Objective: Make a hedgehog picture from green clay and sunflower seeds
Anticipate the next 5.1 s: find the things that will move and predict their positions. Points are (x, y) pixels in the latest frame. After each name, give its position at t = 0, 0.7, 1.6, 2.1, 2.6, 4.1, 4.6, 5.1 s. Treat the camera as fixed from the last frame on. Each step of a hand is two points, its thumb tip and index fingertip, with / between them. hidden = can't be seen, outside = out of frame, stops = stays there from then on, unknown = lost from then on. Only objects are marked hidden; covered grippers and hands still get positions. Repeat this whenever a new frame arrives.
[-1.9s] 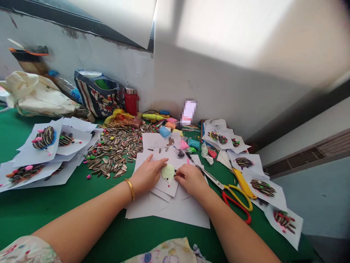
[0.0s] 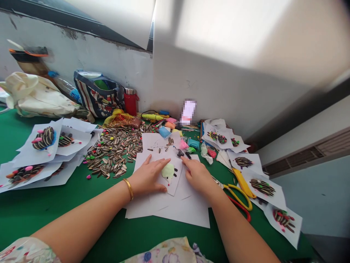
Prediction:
pink clay sculpting tool: hidden hidden hidden hidden hidden (188, 165) (191, 163) (177, 169)
right hand: (189, 171)/(181, 157) (184, 174)/(173, 166) (183, 177)/(171, 173) (183, 177)/(171, 172) (184, 178)/(172, 174) (194, 168)/(193, 168) (194, 166)/(191, 165) (184, 173)/(177, 169)

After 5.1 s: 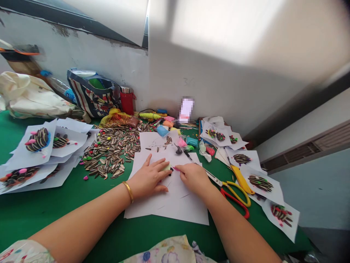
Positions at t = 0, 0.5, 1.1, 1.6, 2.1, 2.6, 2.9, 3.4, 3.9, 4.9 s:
pink clay sculpting tool: (176, 168) (175, 169) (178, 169) (176, 173) (176, 173) (175, 176) (175, 176) (172, 178) (172, 177) (179, 174)
left hand: (169, 192)/(173, 173) (169, 192)/(173, 173) (169, 191)/(173, 170) (169, 189)/(172, 164) unknown
right hand: (182, 172)/(175, 167) (181, 172)/(173, 167) (182, 172)/(176, 167) (180, 175)/(176, 172) (180, 175)/(175, 172) (179, 177)/(174, 174) (179, 177)/(174, 174) (177, 181)/(173, 178) (177, 181)/(173, 178) (182, 174)/(178, 172)

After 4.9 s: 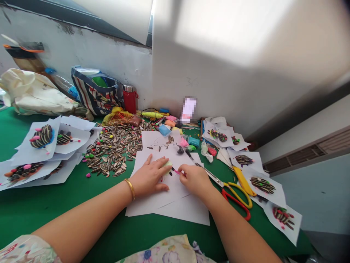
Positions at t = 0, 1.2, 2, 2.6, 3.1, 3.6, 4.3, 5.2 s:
pink clay sculpting tool: (180, 173) (180, 172) (177, 177) (177, 177) (178, 176) (178, 177) (181, 173) (182, 163)
right hand: (183, 173)/(179, 171) (184, 173)/(180, 172) (180, 178)/(177, 176) (180, 177)/(178, 176) (182, 176)/(179, 175) (182, 177)/(178, 176) (185, 174)/(181, 173) (186, 164)/(182, 162)

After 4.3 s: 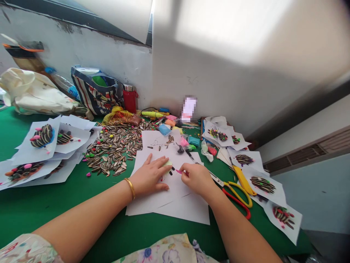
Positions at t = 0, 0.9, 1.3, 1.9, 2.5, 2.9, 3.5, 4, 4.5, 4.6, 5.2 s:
pink clay sculpting tool: (181, 172) (182, 162) (188, 163) hidden hidden hidden hidden hidden hidden hidden hidden
handful of striped sunflower seeds: hidden hidden hidden hidden (115, 136) (115, 136) (119, 135) (114, 128) (114, 136) (120, 138) (144, 155)
left hand: (168, 188)/(172, 168) (165, 190)/(168, 156) (164, 188)/(168, 157) (165, 178)/(166, 161) (153, 161)/(151, 147) (130, 161)/(123, 144) (130, 137)/(126, 139) (120, 126)/(119, 129) (114, 126)/(115, 128) (122, 128)/(122, 131) (147, 143)/(147, 145)
right hand: (185, 173)/(181, 172) (186, 163)/(182, 162) (192, 164)/(187, 161) (183, 173)/(176, 171) (184, 171)/(175, 163) (184, 171)/(176, 164) (184, 171)/(176, 164) (184, 172)/(176, 164) (184, 172)/(177, 168) (184, 171)/(177, 168) (185, 176)/(181, 171)

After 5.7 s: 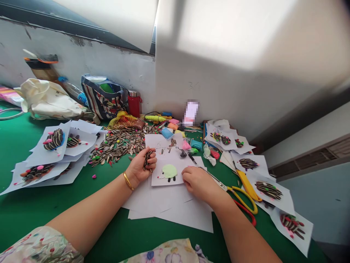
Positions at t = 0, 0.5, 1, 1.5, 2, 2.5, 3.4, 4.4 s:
small white card with green clay hedgehog: (169, 172) (173, 182) stops
handful of striped sunflower seeds: (147, 160) (154, 167) (156, 175) (152, 169) (152, 169) (150, 167) (153, 167) (153, 167)
single sunflower seed: hidden hidden (165, 167) (170, 156) (171, 158) stops
single sunflower seed: hidden hidden hidden hidden (157, 162) (172, 169) (169, 179) (166, 183)
left hand: (151, 148)/(152, 150) (161, 156)/(162, 157) (168, 161)/(167, 167) (161, 158)/(162, 159) (161, 157)/(161, 160) (158, 154)/(158, 158) (161, 156)/(161, 159) (162, 156)/(161, 159)
right hand: (188, 182)/(185, 184) (184, 176)/(181, 179) (169, 167)/(165, 169) (172, 157)/(169, 155) (167, 161)/(166, 162) (179, 168)/(179, 167) (176, 178)/(171, 179) (173, 181)/(169, 184)

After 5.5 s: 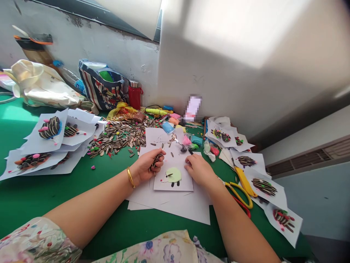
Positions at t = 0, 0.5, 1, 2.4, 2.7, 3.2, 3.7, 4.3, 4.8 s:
handful of striped sunflower seeds: (155, 161) (156, 162) (157, 162) (160, 168) (162, 171) (161, 171) hidden hidden hidden
single sunflower seed: hidden hidden hidden hidden (173, 161) (174, 162) (174, 171) stops
left hand: (165, 151)/(163, 154) (165, 152)/(164, 155) (165, 151)/(165, 156) (170, 159)/(172, 160) (174, 161)/(178, 160) (174, 160)/(175, 163) (169, 165)/(171, 165) (163, 176)/(171, 175) (164, 154)/(167, 154)
right hand: (187, 165)/(185, 164) (191, 162)/(190, 164) (187, 163)/(184, 164) (177, 167)/(173, 165) (175, 165)/(174, 167) (179, 163)/(177, 164) (177, 168)/(173, 171) stops

